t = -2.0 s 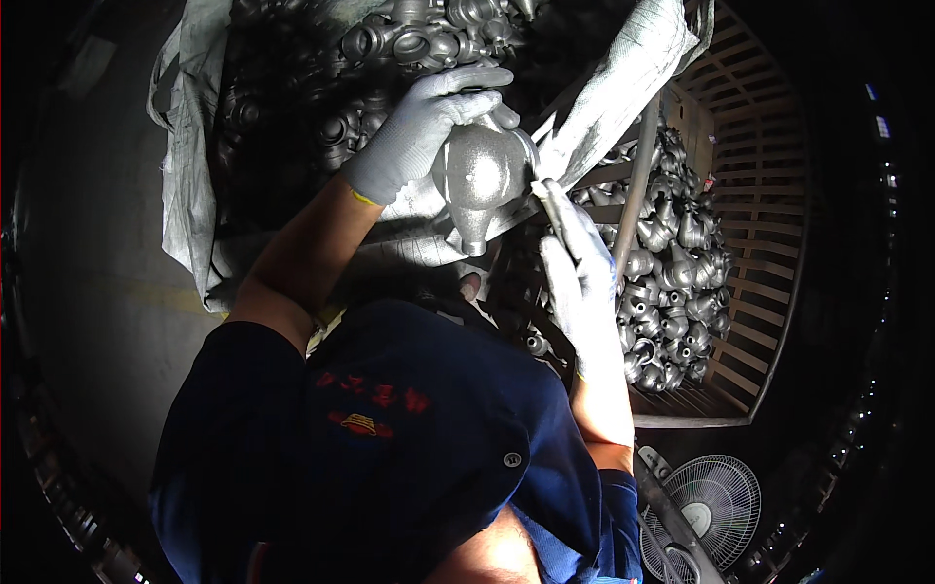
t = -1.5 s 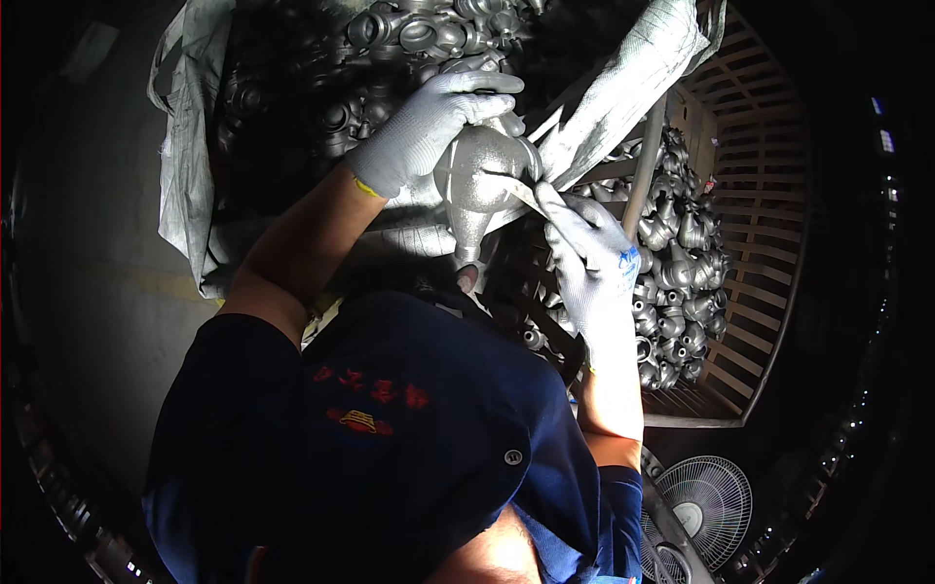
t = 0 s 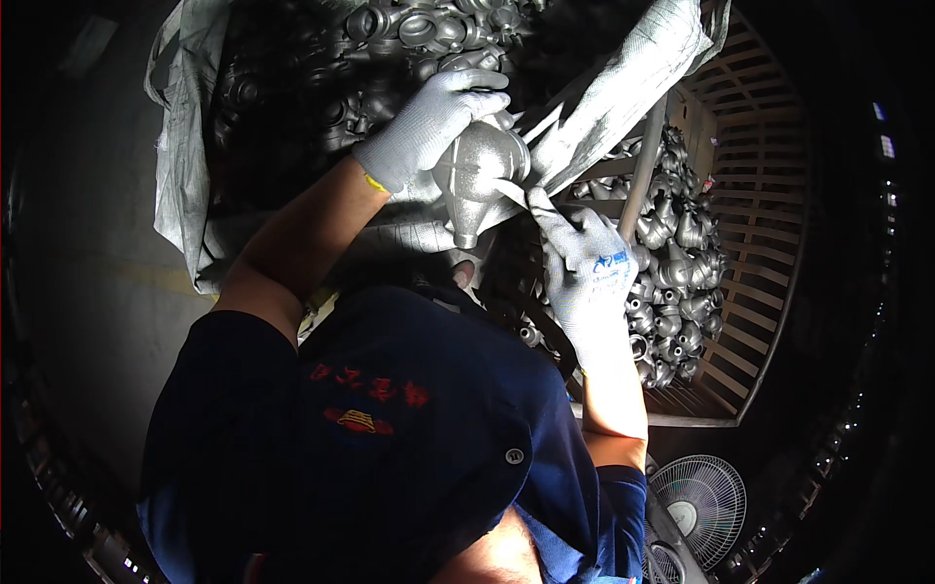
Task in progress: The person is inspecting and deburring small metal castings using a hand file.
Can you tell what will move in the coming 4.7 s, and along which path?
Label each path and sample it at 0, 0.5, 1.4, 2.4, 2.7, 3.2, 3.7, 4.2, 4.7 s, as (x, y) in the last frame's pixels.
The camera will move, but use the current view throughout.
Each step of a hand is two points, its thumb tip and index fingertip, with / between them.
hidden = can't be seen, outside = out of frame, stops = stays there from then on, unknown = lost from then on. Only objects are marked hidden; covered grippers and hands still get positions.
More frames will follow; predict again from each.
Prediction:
bulb-shaped grey metal casting: (478, 168) (480, 166) (485, 164) (498, 165) (502, 164) (496, 153) (510, 156) (504, 159) (505, 166)
slim metal hand file: (520, 197) (515, 199) (553, 201) (551, 181) (557, 162) (564, 221) (588, 214) (601, 209) (599, 211)
left hand: (503, 101)/(512, 90) (497, 94)/(510, 84) (499, 93)/(514, 82) (496, 90)/(516, 79) (498, 95)/(517, 75) (474, 83)/(494, 75) (503, 139)/(501, 83) (463, 96)/(474, 82) (476, 98)/(485, 90)
right hand: (557, 245)/(537, 195) (550, 241)/(530, 195) (530, 237)/(542, 183) (517, 197)/(552, 151) (524, 171)/(556, 134) (525, 218)/(520, 196) (558, 208)/(543, 191) (583, 194)/(544, 221) (573, 200)/(549, 198)

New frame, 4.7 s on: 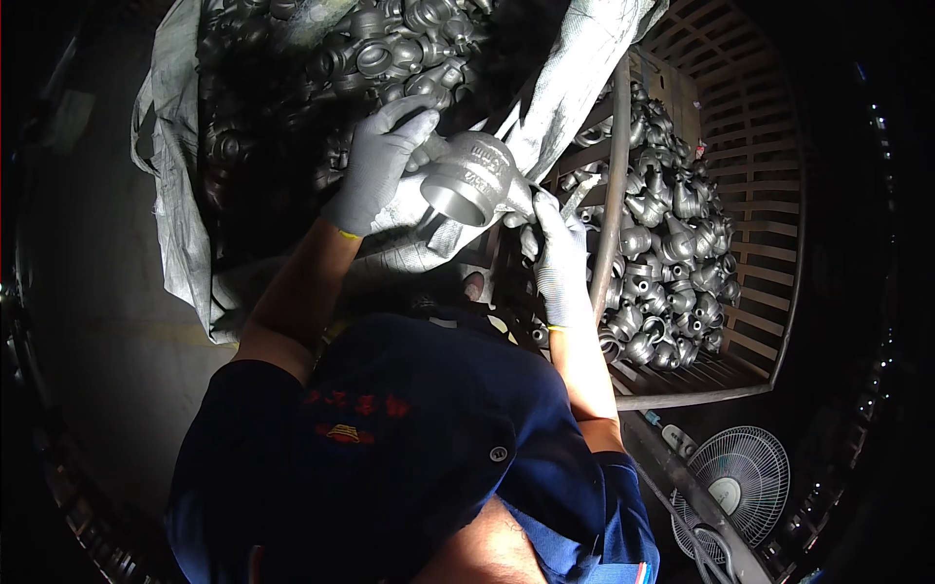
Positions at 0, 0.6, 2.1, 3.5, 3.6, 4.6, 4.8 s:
bulb-shaped grey metal casting: (470, 177) (494, 162) hidden hidden hidden hidden hidden
slim metal hand file: (573, 201) (596, 205) (655, 180) (575, 219) (586, 218) (416, 76) (389, 110)
rectangular metal plate with yellow stain: (317, 18) (317, 18) (317, 18) (306, 18) (308, 17) (346, 13) (349, 12)
left hand: (428, 118)/(437, 107) (438, 136)/(456, 117) (241, 224)/(240, 218) (289, 65)/(300, 61) (290, 58)/(303, 52) (352, 104)/(356, 84) (352, 101)/(357, 83)
right hand: (544, 196)/(522, 199) (555, 199)/(551, 178) (670, 208)/(664, 192) (573, 233)/(573, 212) (585, 234)/(585, 214) (435, 107)/(424, 78) (423, 131)/(405, 97)

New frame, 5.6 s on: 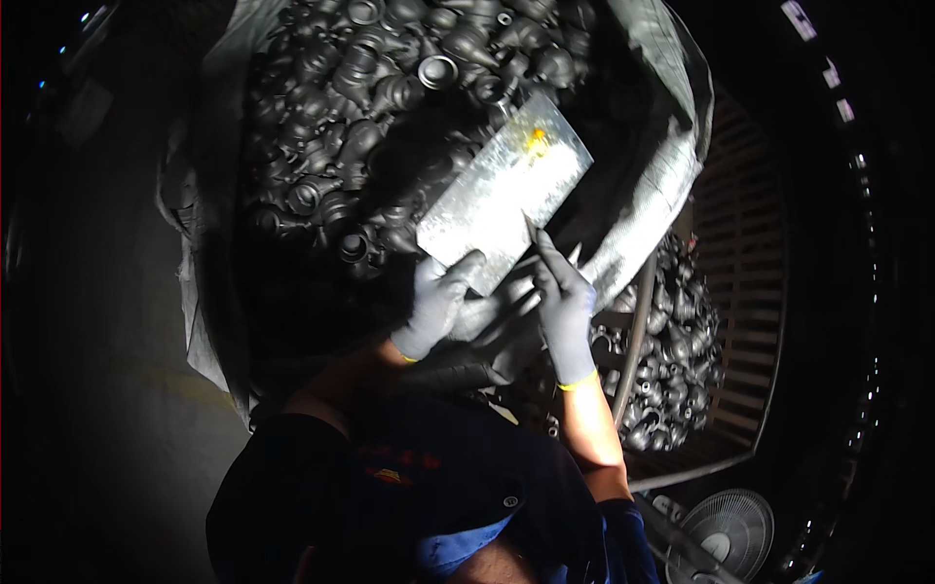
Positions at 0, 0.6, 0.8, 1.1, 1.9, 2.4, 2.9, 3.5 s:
slim metal hand file: (533, 234) (634, 289) (627, 280) (584, 315) (580, 380) (599, 330) (550, 351) hidden
rectangular metal plate with yellow stain: (505, 193) (398, 121) (391, 120) (395, 126) (392, 95) (396, 89) stops
left hand: (467, 269)/(471, 241) (368, 148)/(380, 145) (359, 149)/(369, 148) (360, 163)/(370, 165) (373, 127)/(382, 121) (369, 125)/(386, 123) (517, 310)/(523, 301) (499, 399)/(505, 368)
right hand: (543, 272)/(541, 246) (633, 311)/(627, 294) (626, 296)/(628, 280) (586, 325)/(589, 309) (579, 400)/(580, 389) (597, 359)/(604, 334) (553, 368)/(552, 348) (495, 342)/(487, 321)

